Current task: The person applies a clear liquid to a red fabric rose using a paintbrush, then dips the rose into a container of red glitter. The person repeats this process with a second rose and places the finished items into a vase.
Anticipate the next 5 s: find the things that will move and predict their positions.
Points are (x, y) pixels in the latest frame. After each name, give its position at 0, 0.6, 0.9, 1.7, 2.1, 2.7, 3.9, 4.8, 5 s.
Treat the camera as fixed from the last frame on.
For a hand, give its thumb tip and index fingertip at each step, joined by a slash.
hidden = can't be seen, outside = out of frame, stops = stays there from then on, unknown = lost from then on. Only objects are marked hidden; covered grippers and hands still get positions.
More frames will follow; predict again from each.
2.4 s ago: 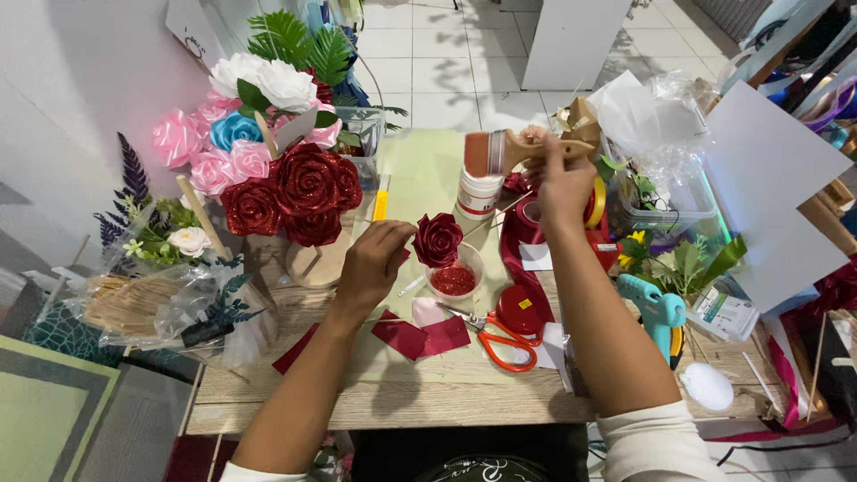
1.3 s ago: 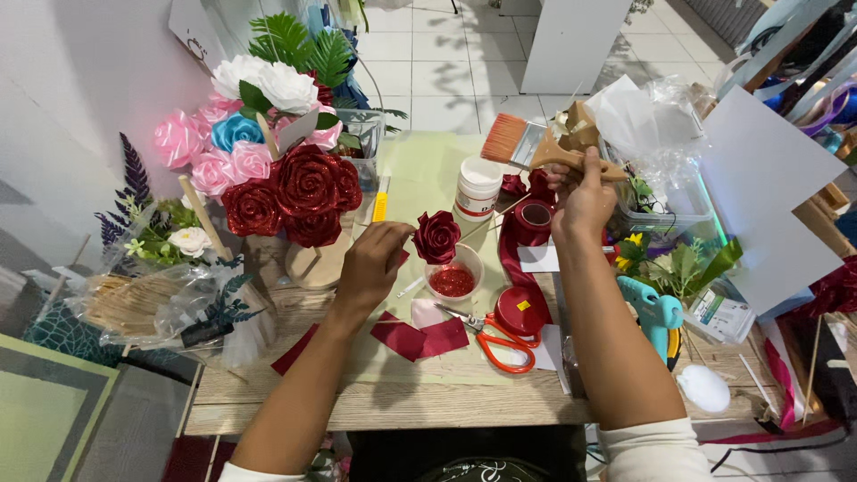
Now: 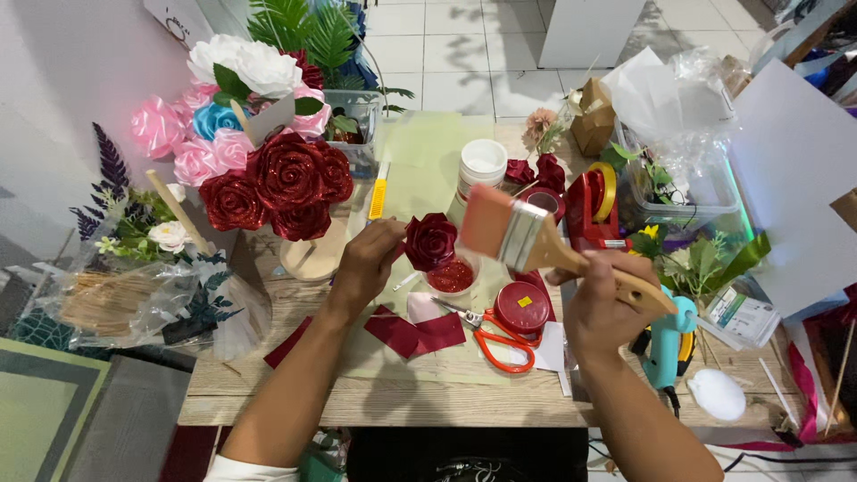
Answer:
wide wooden-handled paintbrush: (549, 246) (541, 224) (541, 251) (537, 254) (519, 248) (548, 158) (513, 225) (536, 224) (532, 248)
dark red fabric rose on a wooden stick: (430, 241) (439, 241) (432, 233) (434, 241) (434, 243) (426, 215) (418, 226) (430, 231) (425, 225)
left hand: (403, 239)/(417, 235) (403, 244)/(420, 235) (403, 238)/(420, 231) (408, 241)/(421, 237) (408, 243)/(421, 244) (385, 232)/(401, 226) (396, 242)/(411, 228) (396, 239)/(414, 232) (390, 233)/(409, 228)
right hand: (587, 254)/(581, 259) (560, 239)/(559, 236) (567, 240)/(562, 250) (586, 256)/(577, 254) (535, 255)/(536, 254) (570, 161)/(562, 172) (558, 217)/(546, 225) (569, 241)/(560, 238) (559, 243)/(555, 249)

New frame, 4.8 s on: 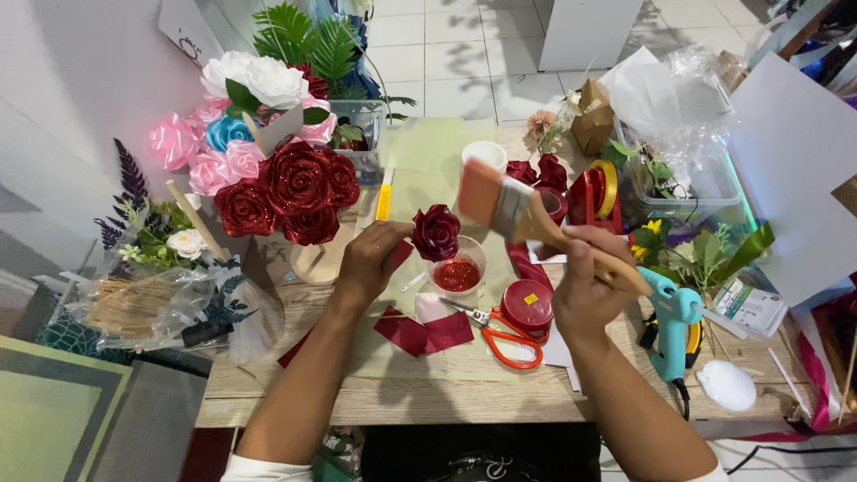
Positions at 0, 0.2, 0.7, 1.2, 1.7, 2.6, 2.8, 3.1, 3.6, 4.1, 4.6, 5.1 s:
wide wooden-handled paintbrush: (537, 220) (535, 243) (516, 245) (537, 217) (542, 221) (541, 227) (529, 235) (523, 230) (518, 240) (516, 255) (523, 237) (518, 242)
dark red fabric rose on a wooden stick: (435, 232) (430, 226) (427, 237) (446, 241) (438, 224) (438, 230) (443, 239) (446, 241) (440, 248) (426, 218) (419, 216) (422, 231)
left hand: (403, 240)/(420, 233) (397, 234)/(415, 229) (404, 242)/(420, 232) (411, 245)/(425, 236) (400, 237)/(419, 230) (408, 240)/(424, 232) (414, 243)/(433, 236) (412, 245)/(431, 239) (411, 240)/(425, 234) (390, 228)/(406, 221) (391, 231)/(408, 229) (398, 237)/(416, 232)
right hand: (569, 234)/(561, 232) (560, 237)/(557, 243) (537, 239)/(540, 248) (570, 227)/(557, 223) (571, 225)/(556, 228) (567, 224)/(560, 232) (550, 234)/(549, 236) (534, 236)/(531, 237) (559, 248)/(551, 243) (536, 250)/(530, 252) (560, 246)/(550, 239) (549, 238)/(544, 240)

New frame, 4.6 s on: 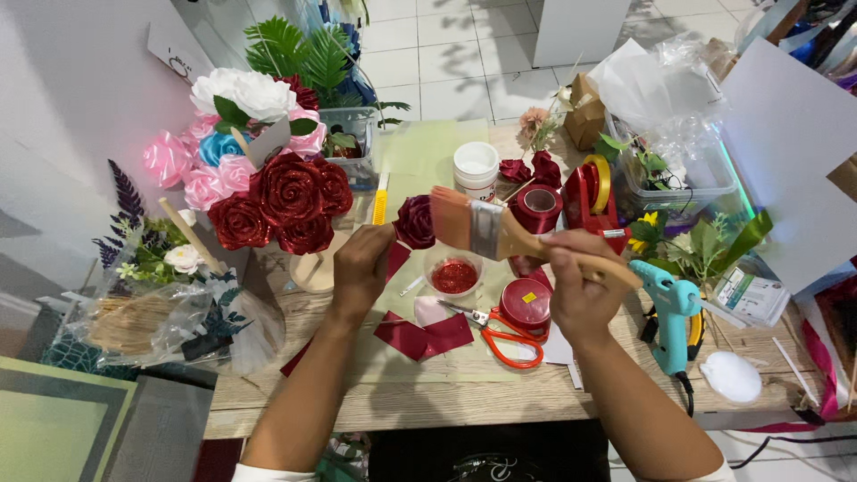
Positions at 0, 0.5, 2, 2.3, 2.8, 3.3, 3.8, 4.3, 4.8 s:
wide wooden-handled paintbrush: (517, 238) (513, 244) (518, 255) (494, 259) (531, 216) (543, 226) (511, 242) (540, 223) (540, 237)
dark red fabric rose on a wooden stick: (415, 221) (418, 236) (429, 225) (424, 230) (438, 247) (446, 257) stops
left hand: (387, 236)/(405, 234) (395, 242)/(412, 237) (395, 244)/(406, 231) (395, 244)/(410, 233) (405, 248)/(422, 242) (406, 253)/(429, 250) stops
right hand: (554, 246)/(544, 240) (543, 239)/(538, 241) (539, 250)/(534, 253) (519, 259)/(513, 258) (563, 235)/(550, 227) (594, 243)/(570, 232) (528, 253)/(528, 245) (580, 250)/(563, 237) (593, 252)/(580, 245)

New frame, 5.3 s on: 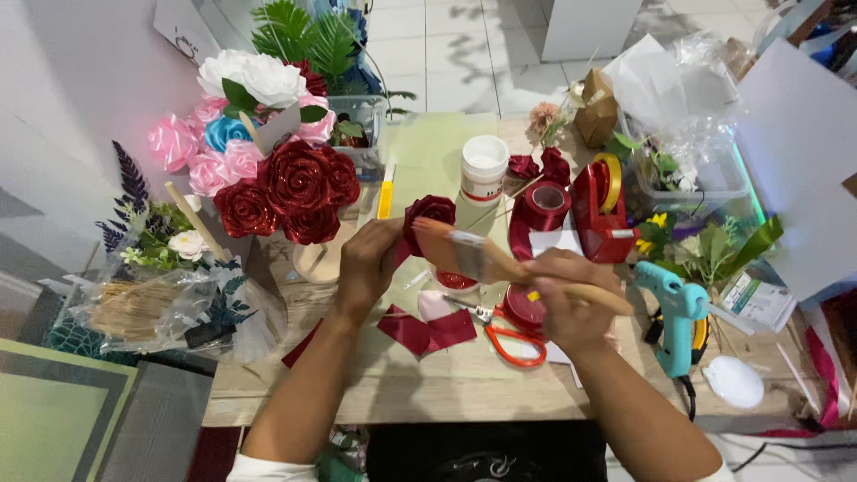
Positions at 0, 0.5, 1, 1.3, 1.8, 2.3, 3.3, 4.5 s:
wide wooden-handled paintbrush: (506, 265) (554, 230) (569, 219) (589, 184) (534, 260) (510, 328) stops
dark red fabric rose on a wooden stick: (428, 218) (422, 234) (431, 246) (430, 246) (424, 238) (419, 236) (500, 242) (446, 250)
clear plastic cup of red glitter: (457, 280) (457, 280) (457, 280) (457, 280) (457, 280) (457, 280) (457, 280) (450, 250)
left hand: (399, 232)/(419, 225) (400, 234)/(417, 236) (407, 240)/(423, 246) (404, 243)/(421, 244) (401, 239)/(415, 237) (400, 242)/(406, 237) (418, 284)/(431, 232) (463, 283)/(447, 220)
right hand: (535, 274)/(528, 265) (592, 241)/(575, 235) (607, 245)/(588, 231) (587, 213)/(596, 206) (553, 298)/(537, 284) (537, 415)/(539, 344) (575, 181)/(564, 189) (486, 244)/(484, 243)

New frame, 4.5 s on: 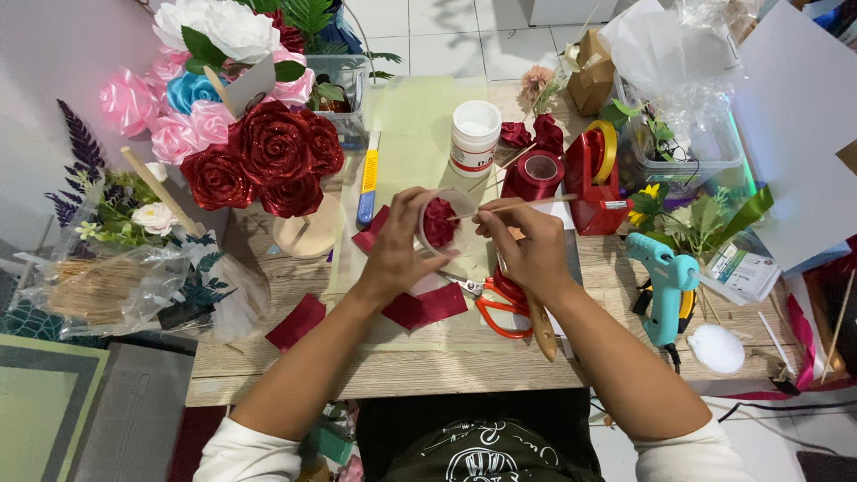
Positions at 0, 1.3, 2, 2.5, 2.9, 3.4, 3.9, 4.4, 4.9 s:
dark red fabric rose on a wooden stick: (439, 222) (453, 239) (433, 224) (443, 208) (452, 204) (425, 214) (422, 211) (438, 205) (435, 203)
clear plastic cup of red glitter: (446, 222) (453, 234) (440, 220) (433, 214) (433, 214) (431, 212) (430, 211) (431, 211) (424, 209)
left hand: (456, 257)/(439, 191) (466, 269)/(442, 199) (459, 256)/(424, 196) (451, 246)/(413, 185) (449, 249)/(414, 185) (446, 245)/(412, 181) (445, 244)/(409, 182) (447, 244)/(409, 181) (442, 238)/(404, 184)
right hand: (481, 215)/(480, 215) (462, 208)/(460, 210) (455, 232)/(446, 231) (520, 178)/(511, 177) (529, 176)/(519, 174) (478, 214)/(468, 211) (465, 228)/(453, 223) (514, 182)/(503, 179) (504, 190)/(496, 186)

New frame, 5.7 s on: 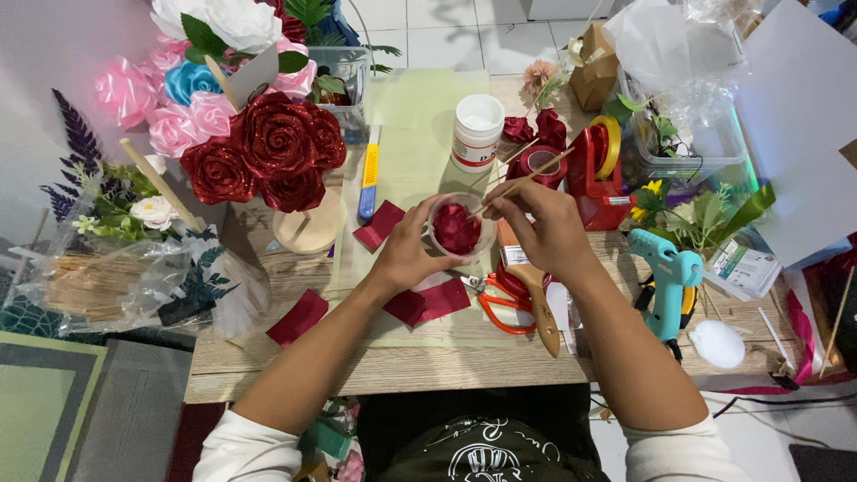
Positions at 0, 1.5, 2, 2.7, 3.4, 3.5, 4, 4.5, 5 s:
dark red fabric rose on a wooden stick: (457, 228) (466, 179) (459, 187) (424, 209) (443, 197) (442, 198) (451, 177) (450, 186) (423, 203)
clear plastic cup of red glitter: (458, 226) (431, 204) (434, 206) (431, 207) (425, 200) (423, 200) (426, 199) stops
left hand: (468, 266)/(446, 193) (450, 236)/(412, 169) (449, 237)/(417, 172) (449, 238)/(416, 175) (446, 232)/(404, 171) (446, 231)/(404, 172) (447, 233)/(401, 169) (452, 235)/(407, 165) (443, 236)/(411, 173)
right hand: (494, 200)/(487, 201) (540, 172)/(532, 167) (545, 167)/(538, 163) (460, 235)/(446, 225) (530, 168)/(513, 177) (526, 168)/(511, 178) (537, 166)/(528, 165) (529, 173)/(525, 166) (474, 216)/(467, 207)

